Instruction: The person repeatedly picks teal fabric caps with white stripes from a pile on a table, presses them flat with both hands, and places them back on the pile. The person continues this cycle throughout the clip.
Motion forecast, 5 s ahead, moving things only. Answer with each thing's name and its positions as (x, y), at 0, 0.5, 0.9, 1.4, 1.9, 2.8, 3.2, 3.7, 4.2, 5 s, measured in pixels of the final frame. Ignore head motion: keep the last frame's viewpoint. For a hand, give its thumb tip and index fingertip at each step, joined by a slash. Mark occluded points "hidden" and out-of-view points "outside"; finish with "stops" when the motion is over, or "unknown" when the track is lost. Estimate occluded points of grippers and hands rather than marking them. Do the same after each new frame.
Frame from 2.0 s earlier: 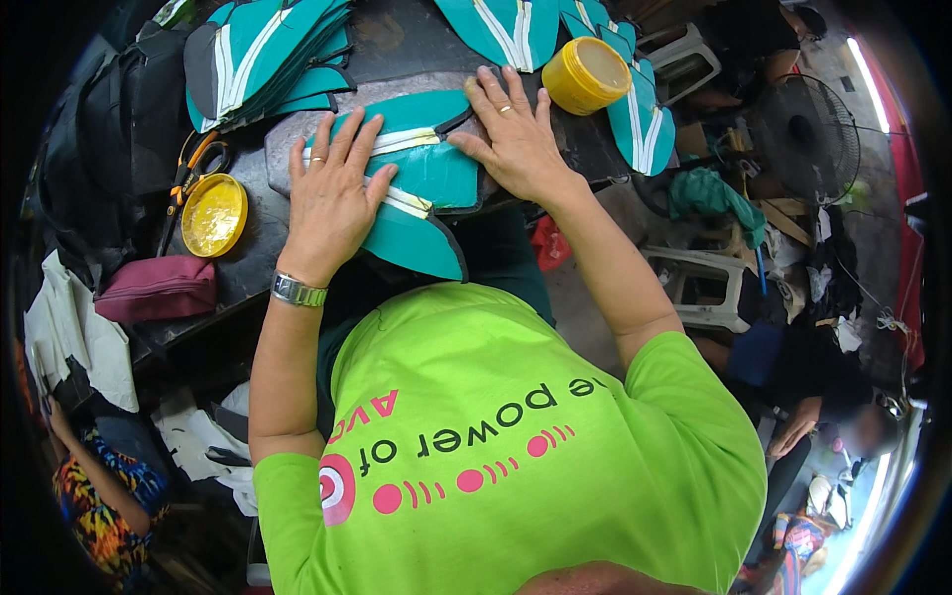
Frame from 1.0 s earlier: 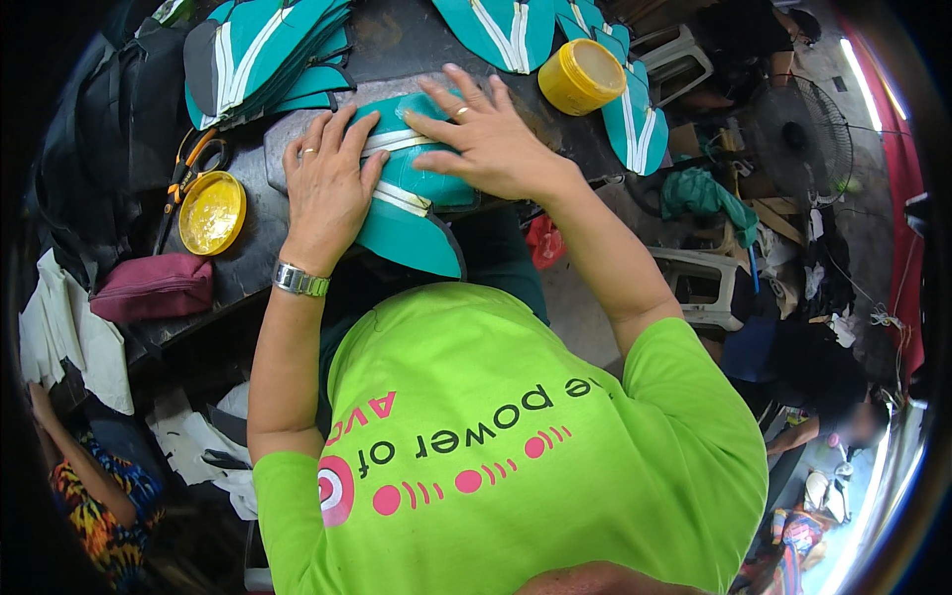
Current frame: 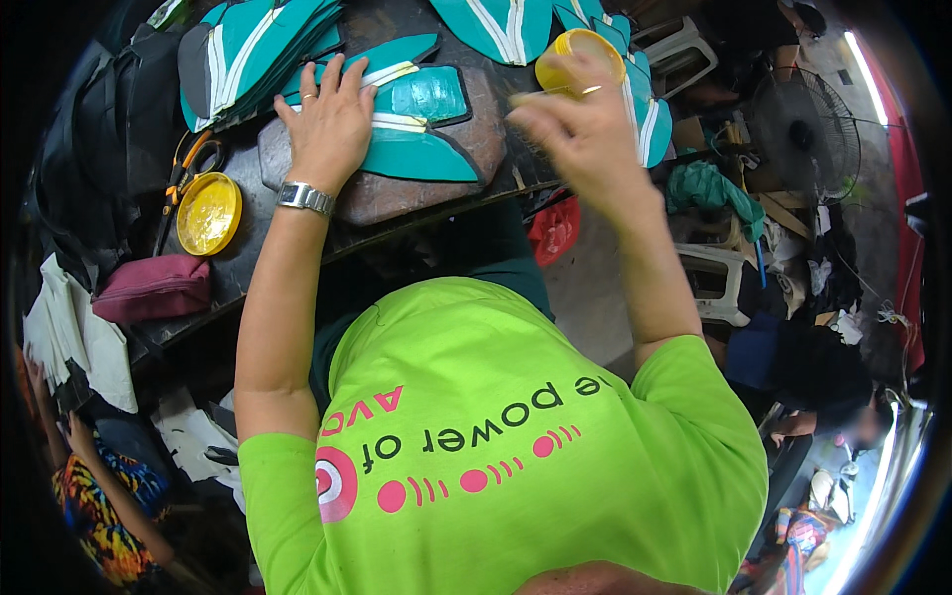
teal fabric piece with white stripes: (379, 101) (381, 102) (384, 100) (387, 99) (387, 101) (410, 5) outside outside outside outside
teal striped fabric piece with gray flap: (234, 54) (234, 54) (234, 54) (234, 54) (234, 54) (234, 54) (234, 54) (234, 54) (234, 54) (239, 32)
left hand: (366, 89)/(358, 60) (366, 90)/(357, 61) (368, 91)/(358, 59) (366, 87)/(358, 44) (364, 82)/(359, 28) (350, 17)/(340, 5) (431, 134)/(424, 94) (429, 177)/(418, 131) (430, 176)/(419, 130) (260, 68)/(241, 50)
right hand: (518, 130)/(520, 104) (412, 206)/(394, 138) (438, 195)/(421, 143) (449, 209)/(445, 142) (457, 212)/(447, 149) (510, 139)/(592, 79) (580, 16)/outside outside outside (619, 35)/(619, 23)

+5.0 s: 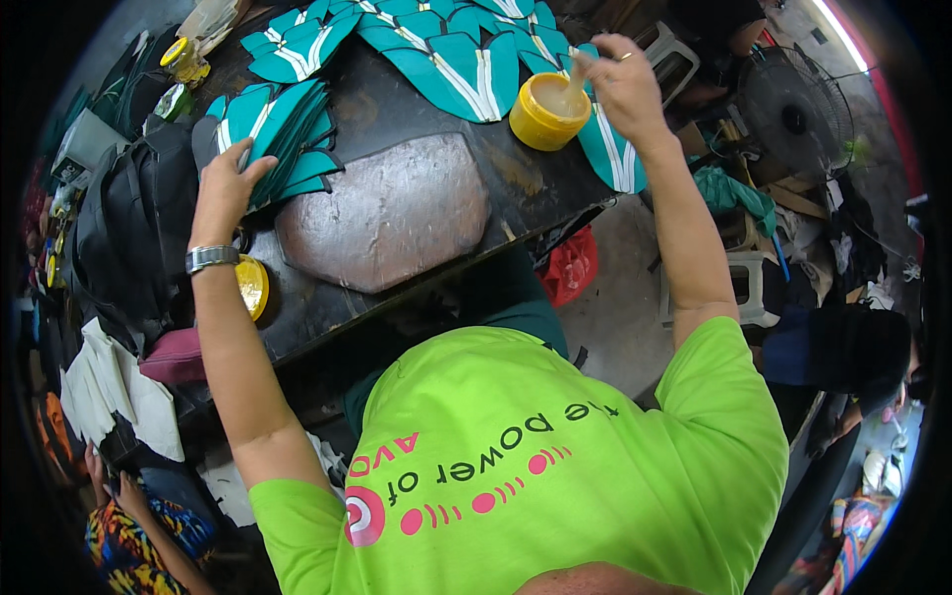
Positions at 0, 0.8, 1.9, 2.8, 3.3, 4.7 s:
teal striped fabric piece with gray flap: (241, 126) (399, 232) (391, 210) (399, 218) (400, 221) (403, 230)
left hand: (266, 159)/(247, 142) (371, 244)/(375, 206) (373, 200)/(370, 164) (378, 208)/(366, 167) (379, 213)/(367, 170) (381, 225)/(368, 182)
right hand: (575, 71)/(576, 57) (480, 189)/(468, 177) (434, 300)/(399, 257) (478, 266)/(439, 228) (478, 285)/(450, 238) (464, 169)/(460, 144)

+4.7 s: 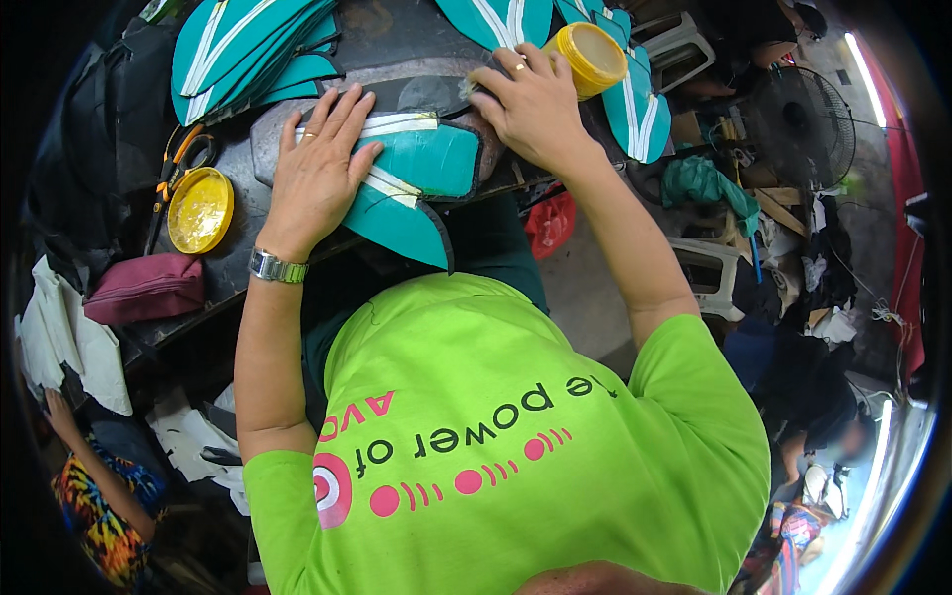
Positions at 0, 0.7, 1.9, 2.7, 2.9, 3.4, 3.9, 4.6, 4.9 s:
teal striped fabric piece with gray flap: (399, 155) (397, 155) (402, 114) (403, 99) (404, 97) (403, 98) (405, 93) (522, 11) outside
right hand: (478, 100)/(477, 74) (450, 120)/(461, 74) (422, 234)/(396, 173) (456, 223)/(436, 177) (458, 211)/(452, 154) (458, 227)/(455, 159) (423, 200)/(390, 144) (554, 69)/(617, 23) outside

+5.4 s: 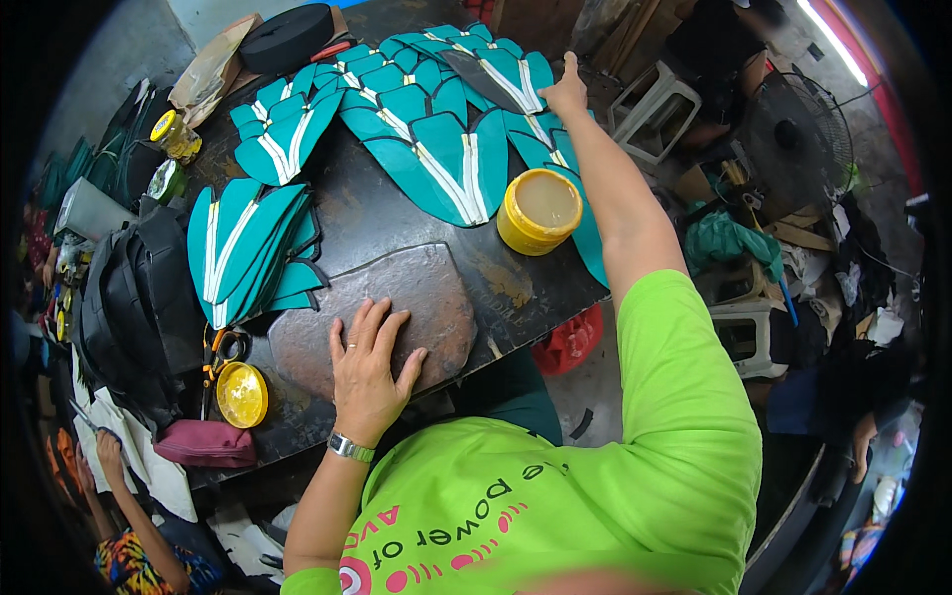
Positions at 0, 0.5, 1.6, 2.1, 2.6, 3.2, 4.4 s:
teal striped fabric piece with gray flap: (506, 77) (504, 103) (504, 103) (504, 103) hidden hidden hidden
teal fabric piece with white stripes: (229, 238) (229, 238) (227, 227) (363, 314) (368, 304) (369, 312) (375, 324)
left hand: (417, 353)/(402, 315) (419, 346)/(403, 312) (244, 251)/(248, 221) (334, 360)/(347, 334) (355, 321)/(349, 280) (358, 314)/(348, 274) (361, 327)/(347, 284)
right hand: (540, 93)/(569, 54) (562, 160)/(547, 165) (512, 342)/(513, 314) (488, 299)/(445, 292) (394, 309)/(377, 256) (423, 322)/(401, 312) (453, 365)/(425, 332)

